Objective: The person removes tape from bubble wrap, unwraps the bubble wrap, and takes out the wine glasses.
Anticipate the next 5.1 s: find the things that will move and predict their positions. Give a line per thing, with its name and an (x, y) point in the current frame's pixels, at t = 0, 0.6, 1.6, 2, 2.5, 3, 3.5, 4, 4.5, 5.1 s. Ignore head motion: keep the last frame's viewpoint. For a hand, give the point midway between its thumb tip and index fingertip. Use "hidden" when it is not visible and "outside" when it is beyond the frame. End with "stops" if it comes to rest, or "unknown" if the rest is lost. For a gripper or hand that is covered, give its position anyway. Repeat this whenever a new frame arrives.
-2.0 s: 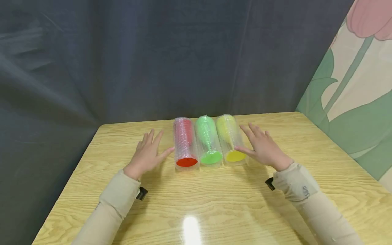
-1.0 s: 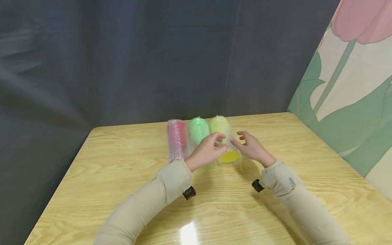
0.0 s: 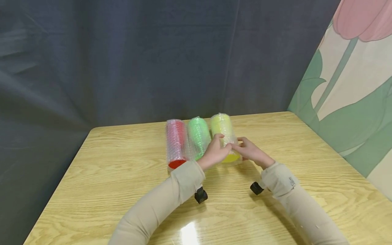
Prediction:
yellow plastic wine glass: (224, 135) (225, 126) (204, 132) (197, 139) (193, 143) (198, 147) stops
clear bubble wrap sheet: (225, 137) (225, 128) (205, 134) (197, 142) (194, 146) (199, 151) stops
left hand: (231, 138) (223, 131) (201, 128) (197, 132) (192, 132) (197, 138) stops
right hand: (237, 141) (237, 135) (220, 143) (213, 150) (214, 145) (200, 142) (203, 140) (206, 138) stops

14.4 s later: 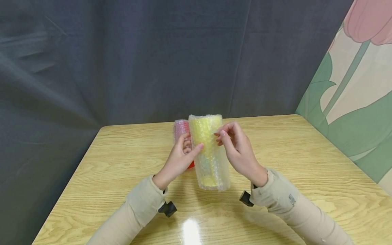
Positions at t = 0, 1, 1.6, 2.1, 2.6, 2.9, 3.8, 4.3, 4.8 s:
yellow plastic wine glass: (208, 149) (204, 155) (205, 156) (207, 157) (206, 157) (207, 158) stops
clear bubble wrap sheet: (209, 152) (207, 159) (207, 160) (208, 160) (207, 160) (208, 161) stops
right hand: (225, 134) (219, 140) (216, 137) (217, 132) (213, 139) (215, 141) (221, 135) (223, 134) (226, 133)

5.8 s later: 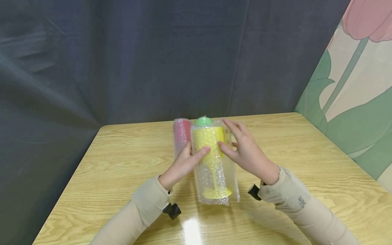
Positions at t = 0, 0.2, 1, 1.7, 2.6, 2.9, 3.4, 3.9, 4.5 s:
yellow plastic wine glass: (213, 160) (215, 162) (233, 169) (238, 176) stops
clear bubble wrap sheet: (215, 163) (217, 163) (236, 172) (242, 179) (247, 181) (249, 182) (252, 182) stops
left hand: (212, 142) (216, 143) (226, 153) (239, 164) (249, 166) stops
right hand: (226, 131) (230, 133) (247, 145) (250, 153) (253, 159) (257, 159) (260, 162) (265, 165) (267, 168)

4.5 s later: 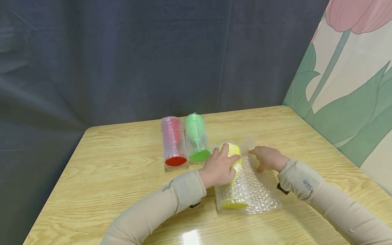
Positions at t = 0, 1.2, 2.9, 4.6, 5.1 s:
clear bubble wrap sheet: (244, 178) (248, 178) (249, 178) (254, 177) (255, 177)
right hand: (258, 163) (263, 165) (270, 162) (278, 161) (280, 159)

